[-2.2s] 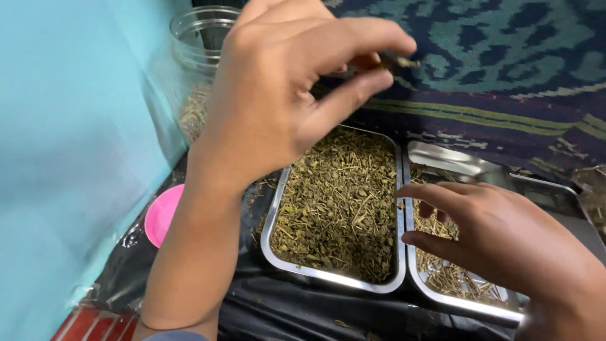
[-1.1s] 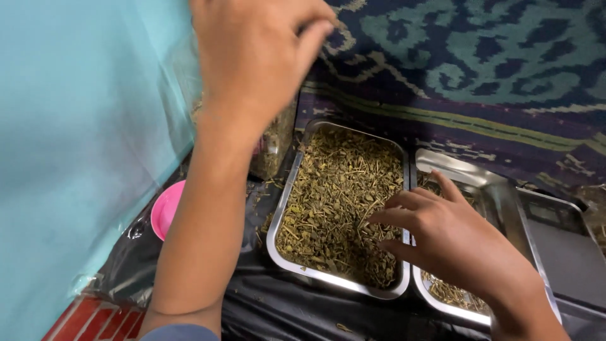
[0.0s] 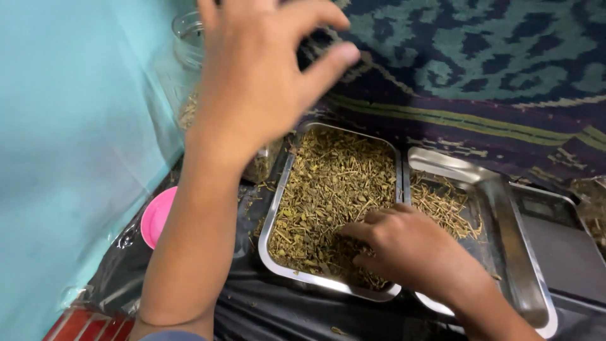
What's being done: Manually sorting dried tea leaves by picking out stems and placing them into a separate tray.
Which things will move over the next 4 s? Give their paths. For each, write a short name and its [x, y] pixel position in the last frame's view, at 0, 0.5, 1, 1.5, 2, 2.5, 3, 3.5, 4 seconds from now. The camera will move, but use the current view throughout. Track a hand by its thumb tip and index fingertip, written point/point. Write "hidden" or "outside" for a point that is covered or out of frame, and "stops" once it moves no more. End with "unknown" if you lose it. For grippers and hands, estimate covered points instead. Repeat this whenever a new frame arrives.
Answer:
dried tea sprig with dark leaf: hidden hidden [400, 181] [405, 178] [410, 185] [403, 186] [398, 190] [397, 198] [386, 201]
left hand: [357, 43]/[342, 19] [390, 111]/[382, 81] [402, 195]/[389, 180] [399, 180]/[367, 183] [409, 197]/[396, 189] [393, 190]/[387, 184] [386, 186]/[384, 188] [381, 191]/[375, 200] [366, 186]/[368, 200]
right hand: [355, 262]/[338, 229] [353, 245]/[354, 242] [406, 183]/[409, 179] [400, 188]/[415, 183] [403, 193]/[420, 187] [404, 190]/[419, 186] [397, 194]/[413, 190] [395, 194]/[407, 194] [383, 199]/[392, 204]

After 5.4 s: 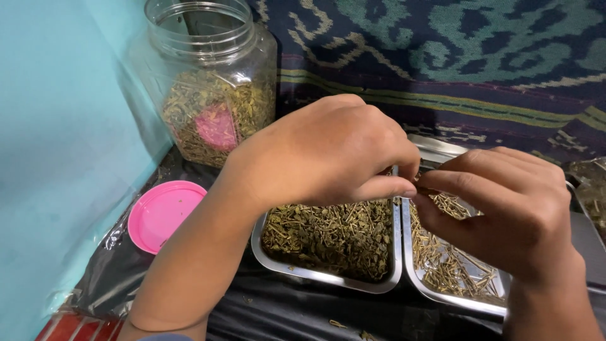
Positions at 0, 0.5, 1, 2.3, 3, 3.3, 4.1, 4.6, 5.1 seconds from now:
dried tea sprig with dark leaf: [417, 185] [419, 177] [409, 174] hidden hidden hidden hidden hidden hidden
short dark tea sprig: hidden hidden hidden hidden hidden [384, 181] [395, 176] [484, 171] hidden
left hand: [410, 193]/[396, 184] [407, 184]/[396, 180] [397, 178]/[388, 173] [357, 185]/[336, 175] [351, 175]/[341, 178] [371, 181]/[369, 186] [355, 170]/[342, 182] [348, 177]/[351, 158] [326, 174]/[320, 160]
right hand: [410, 187]/[422, 185] [432, 182]/[423, 178] [420, 186]/[412, 169] [419, 222]/[417, 172] [412, 223]/[404, 172] [400, 217]/[391, 176] [412, 196]/[415, 187] [480, 181]/[483, 171] [438, 211]/[440, 166]

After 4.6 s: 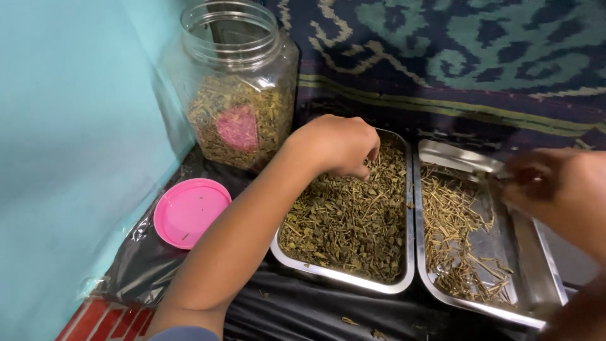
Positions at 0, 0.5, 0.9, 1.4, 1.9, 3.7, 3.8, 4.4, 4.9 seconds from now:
thin tan tea stem: hidden hidden hidden hidden hidden hidden [381, 193] [424, 169] [434, 158]
left hand: [366, 179]/[369, 161] [342, 176]/[337, 162] [360, 162]/[354, 172] [391, 173]/[388, 179] [396, 182]/[406, 179] unknown
right hand: [497, 187]/[500, 178] [455, 215]/[457, 171] [433, 218]/[432, 175] [407, 180]/[405, 166] [416, 169]/[421, 175] [373, 225]/[373, 220] [384, 197]/[386, 194] [430, 172]/[441, 168] [447, 166]/[443, 159]

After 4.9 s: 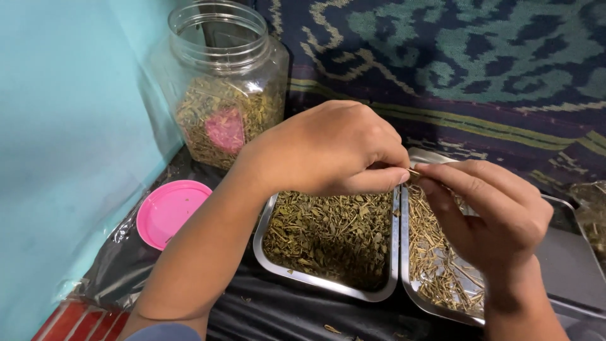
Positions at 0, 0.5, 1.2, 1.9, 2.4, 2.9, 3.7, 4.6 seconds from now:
thin tan tea stem: [413, 171] [410, 171] [413, 164] [356, 104] [313, 58] hidden hidden hidden
left hand: [407, 176]/[379, 179] [405, 177]/[404, 168] [405, 164]/[402, 156] [399, 169]/[389, 160] [299, 44]/[289, 51] [384, 169]/[369, 162] outside/[191, 18] [340, 146]/[342, 104]
right hand: [425, 179]/[422, 172] [415, 181]/[419, 173] [421, 180]/[413, 167] [428, 169]/[429, 171] [437, 176]/[438, 166] [451, 173]/[455, 163] [439, 179]/[442, 168] [376, 238]/[359, 191]

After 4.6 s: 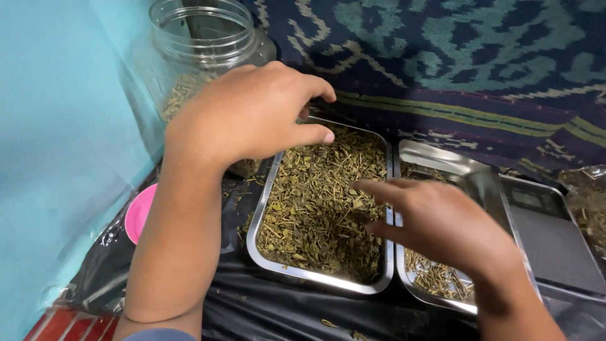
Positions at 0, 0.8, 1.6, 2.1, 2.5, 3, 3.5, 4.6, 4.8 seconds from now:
left hand: [331, 139]/[332, 97] [348, 160]/[353, 109] [391, 190]/[347, 175] [392, 169]/[370, 161] [382, 166]/[355, 170] [390, 160]/[364, 162] [380, 162]/[364, 158] [368, 182]/[380, 142] [368, 184]/[380, 144]
right hand: [371, 232]/[352, 185] [347, 214]/[340, 206] [390, 169]/[396, 159] [389, 171]/[403, 165] [391, 176]/[399, 167] [404, 167]/[404, 155] [397, 166]/[406, 162] [382, 223]/[352, 200] [376, 219]/[384, 227]

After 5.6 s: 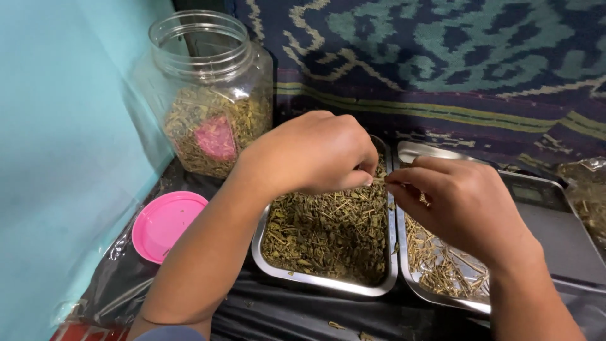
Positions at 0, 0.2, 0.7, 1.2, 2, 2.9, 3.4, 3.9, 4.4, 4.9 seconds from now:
slender dried tea sprig: [380, 180] [383, 179] [391, 168] hidden hidden hidden hidden hidden hidden hidden
brown dried tea sprig: hidden hidden hidden [362, 215] [381, 170] [398, 159] [403, 137] hidden hidden hidden
left hand: [368, 179]/[360, 183] [364, 187]/[361, 173] [388, 178]/[375, 180] [352, 171]/[338, 183] [370, 178]/[346, 187] [399, 168]/[391, 155] [404, 142]/[399, 131] [382, 96]/[374, 92] [207, 28]/[208, 35] [323, 34]/[290, 23]
right hand: [390, 190]/[392, 182] [392, 187]/[393, 181] [395, 177]/[405, 169] [379, 227]/[379, 212] [391, 176]/[391, 168] [417, 165]/[400, 154] [396, 186]/[412, 127] [404, 181]/[413, 128] [370, 232]/[355, 195] [373, 242]/[350, 207]

